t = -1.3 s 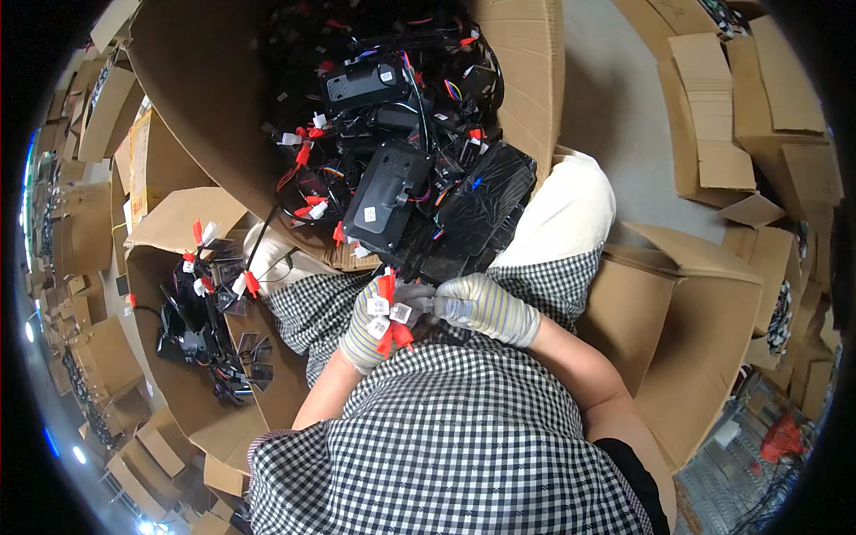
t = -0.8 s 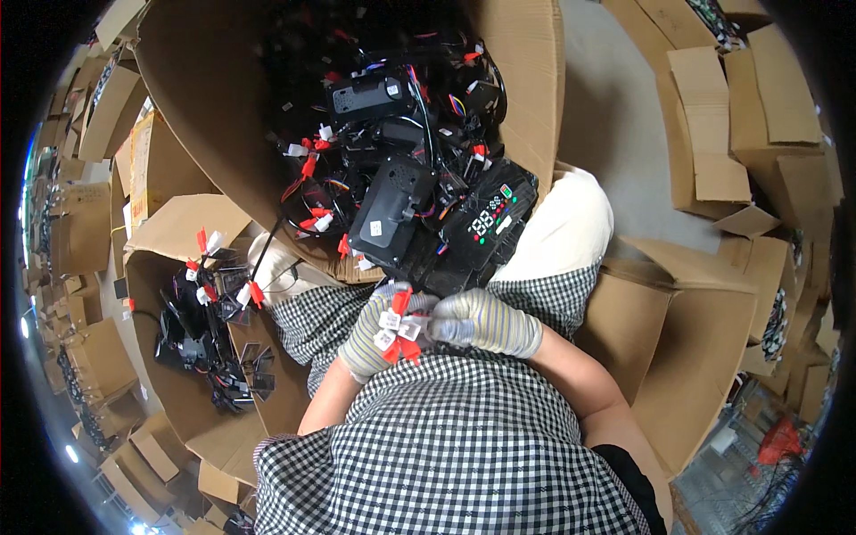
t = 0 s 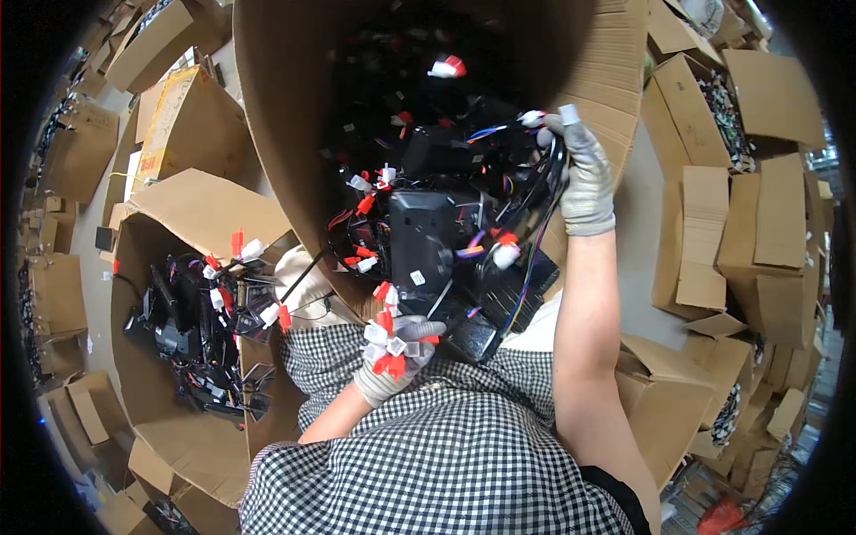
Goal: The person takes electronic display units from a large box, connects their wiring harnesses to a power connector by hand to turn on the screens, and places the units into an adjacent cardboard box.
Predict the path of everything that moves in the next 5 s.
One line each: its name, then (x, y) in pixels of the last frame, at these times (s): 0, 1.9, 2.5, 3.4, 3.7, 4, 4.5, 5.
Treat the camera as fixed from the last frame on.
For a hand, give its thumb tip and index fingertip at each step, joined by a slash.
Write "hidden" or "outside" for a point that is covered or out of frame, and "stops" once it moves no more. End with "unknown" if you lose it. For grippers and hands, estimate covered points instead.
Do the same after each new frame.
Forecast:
white power connector: (571, 120) (445, 254) (466, 361) (460, 369) (461, 360) (451, 273) (453, 308) (456, 358)
bunch of display harnesses with red and white plugs: (393, 344) (415, 371) (394, 358) (400, 370) (402, 370) (377, 353) (368, 365) (364, 344)
left hand: (428, 341)/(438, 327) (436, 360)/(444, 355) (420, 363)/(424, 343) (437, 369)/(439, 368) (430, 368)/(431, 361) (428, 369)/(421, 337) (398, 377)/(411, 340) (402, 342)/(404, 339)
right hand: (574, 118)/(545, 123) (440, 281)/(442, 267) (459, 359)/(459, 370) (450, 365)/(449, 381) (456, 353)/(457, 361) (459, 270)/(461, 270) (418, 368)/(415, 355) (454, 368)/(460, 360)

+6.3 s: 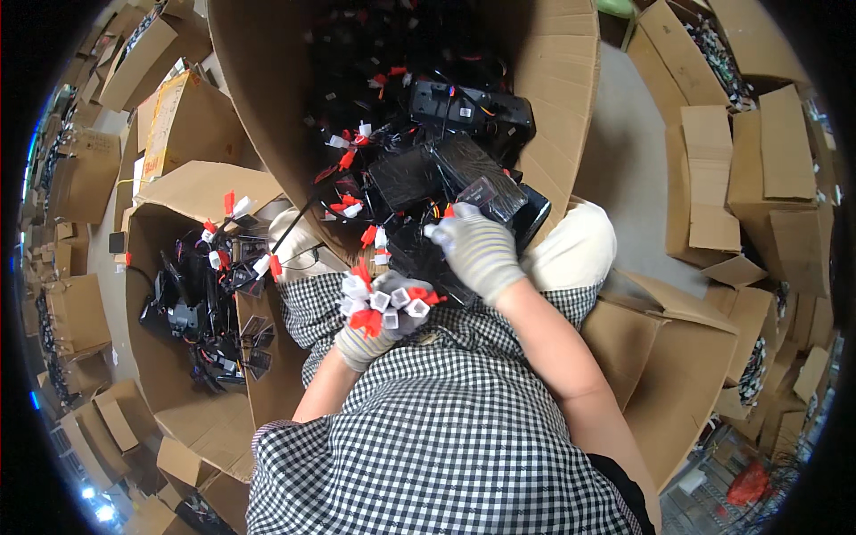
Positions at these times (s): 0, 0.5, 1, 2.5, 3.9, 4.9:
white power connector: (437, 235) (452, 257) (472, 286) (451, 326) (461, 269) (452, 289)
bunch of display harnesses with red and white plugs: (383, 305) (368, 316) (376, 282) (385, 330) (371, 285) (391, 302)
left hand: (419, 312)/(425, 295) (423, 306)/(417, 280) (397, 279)/(406, 265) (395, 321)/(413, 316) (392, 262)/(400, 259) (421, 309)/(428, 280)
right hand: (444, 230)/(449, 229) (437, 296)/(433, 289) (472, 287)/(470, 292) (437, 316)/(447, 322) (458, 261)/(448, 287) (449, 280)/(447, 305)

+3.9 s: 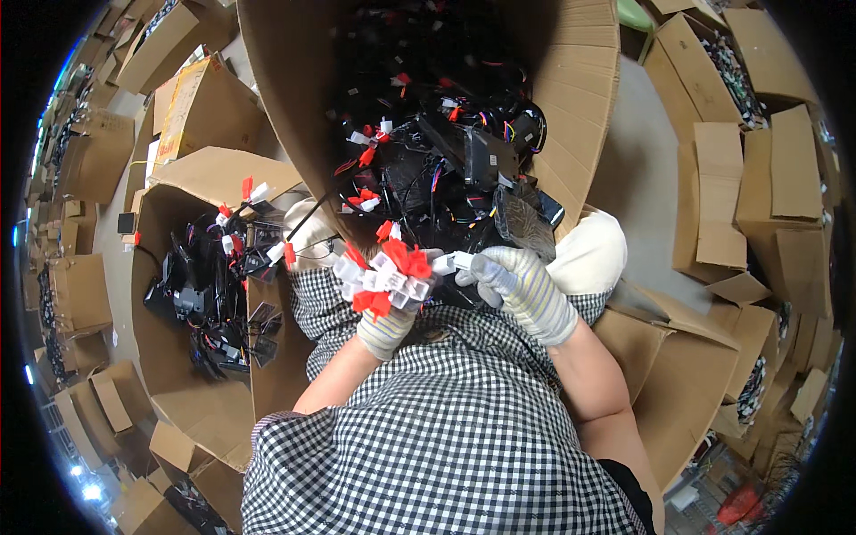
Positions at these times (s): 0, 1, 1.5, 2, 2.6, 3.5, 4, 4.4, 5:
white power connector: (479, 266) (467, 286) (476, 298) (485, 308) (464, 371) (415, 258) (403, 267) (410, 324) (407, 264)
bunch of display harnesses with red and white plugs: (384, 278) (405, 299) (434, 305) (438, 313) (182, 122) (124, 307) (165, 285) stops
black display unit with harness: (523, 222) (523, 222) (511, 207) (511, 180) hidden hidden hidden hidden hidden
black display unit with harness: hidden hidden hidden hidden hidden (406, 227) (393, 267) (392, 280) (379, 279)
left hand: (407, 257)/(416, 255) (434, 304)/(443, 277) (416, 288)/(454, 276) (447, 302)/(465, 279) (186, 137)/(243, 90) (111, 311)/(108, 313) (364, 233)/(356, 227) (390, 247)/(384, 228) (354, 230)/(319, 168)
right hand: (476, 258)/(464, 283) (465, 277)/(460, 302) (502, 174)/(511, 172) (538, 201)/(545, 186) (487, 381)/(466, 371) (422, 264)/(422, 263) (400, 302)/(397, 287) (425, 318)/(422, 308) (422, 279)/(410, 273)

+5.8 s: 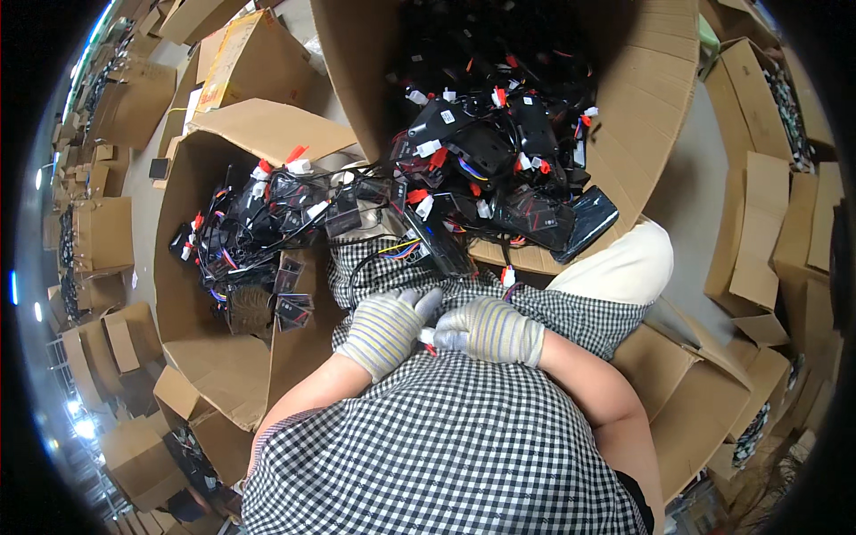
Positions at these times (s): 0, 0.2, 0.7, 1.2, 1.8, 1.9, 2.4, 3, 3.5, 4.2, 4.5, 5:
white power connector: (444, 340) (440, 319) (444, 328) (491, 312) (506, 303) (526, 283) (491, 320) (481, 363) (476, 352) (492, 295) (490, 292) (497, 292)
black display unit with harness: (436, 241) (432, 239) (339, 249) hidden hidden hidden hidden hidden hidden hidden hidden hidden
black display unit with harness: hidden hidden hidden hidden hidden hidden (389, 152) (393, 141) (402, 132) (164, 247) (199, 225) (237, 206)
left hand: (423, 321)/(434, 290) (443, 285)/(464, 261) (326, 305)/(313, 293) (376, 231)/(387, 218) (467, 228)/(470, 220) (481, 245)/(473, 234) (472, 331)/(466, 306) (457, 317)/(456, 279) (391, 146)/(372, 110) (150, 294)/(121, 280) (323, 164)/(297, 132) (476, 120)/(479, 127)
right hand: (433, 334)/(449, 342) (436, 324)/(435, 319) (449, 331)/(442, 325) (488, 312)/(488, 310) (502, 304)/(501, 297) (527, 284)/(513, 286) (495, 322)/(486, 335) (476, 374)/(468, 370) (469, 358)/(460, 357) (486, 295)/(484, 299) (486, 290)/(484, 294) (496, 290)/(493, 295)

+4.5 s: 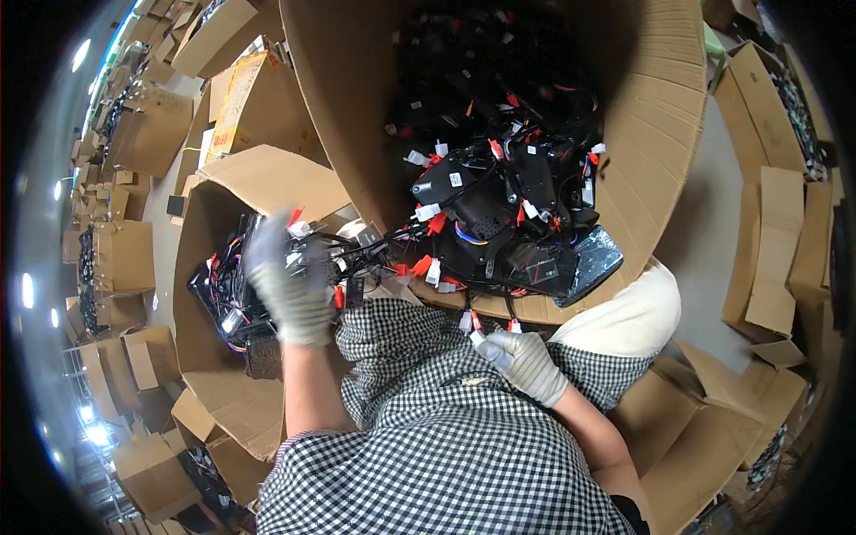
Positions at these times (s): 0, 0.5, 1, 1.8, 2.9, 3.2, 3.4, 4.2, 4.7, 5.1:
white power connector: (487, 348) (493, 349) (511, 322) (525, 290) (530, 265) (563, 281) (543, 343) (524, 332) (536, 331) (532, 382)
black display unit with harness: (209, 287) (245, 264) (245, 264) (245, 264) (245, 264) (245, 264) (245, 264) hidden hidden hidden
black display unit with harness: hidden hidden hidden hidden (483, 193) (571, 169) (465, 213) (247, 263) stops
left hand: (316, 236)/(287, 208) (457, 189)/(462, 194) (416, 254)/(397, 210) (495, 296)/(496, 280) (454, 220)/(464, 202) (470, 223)/(449, 173) (416, 225)/(407, 190) (523, 194)/(531, 179) (488, 157)/(503, 163) (502, 376)/(519, 343)
right hand: (481, 347)/(482, 348) (490, 348)/(490, 350) (501, 314)/(509, 324) (511, 288)/(506, 309) (515, 187)/(519, 184) (591, 201)/(618, 172) (523, 285)/(536, 236) (516, 342)/(520, 328) (531, 333)/(526, 335) (537, 386)/(516, 380)

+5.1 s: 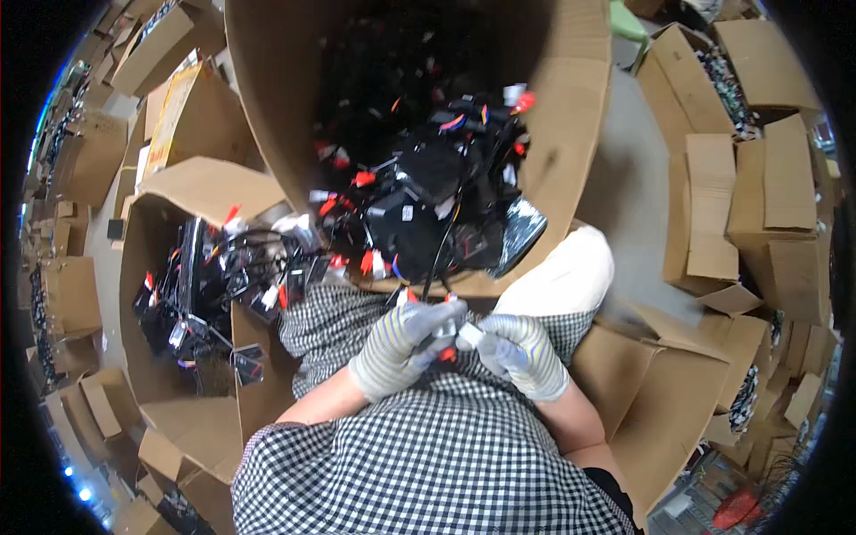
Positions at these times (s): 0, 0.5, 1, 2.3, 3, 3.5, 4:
white power connector: (477, 338) (476, 352) (469, 379) (353, 227) (418, 245) (410, 256) (420, 286)
black display unit with harness: (431, 167) (421, 158) (434, 164) (114, 368) (163, 372) stops
left hand: (448, 342)/(458, 305) (450, 353)/(472, 325) (403, 179)/(364, 160) (138, 406)/(131, 385) (292, 317)/(281, 300) (282, 307)/(285, 294) (314, 365)/(304, 330)
right hand: (483, 340)/(462, 341) (476, 350)/(456, 362) (464, 385)/(464, 390) (352, 225)/(365, 221) (410, 249)/(416, 243) (404, 262)/(414, 259) (407, 276)/(405, 278)

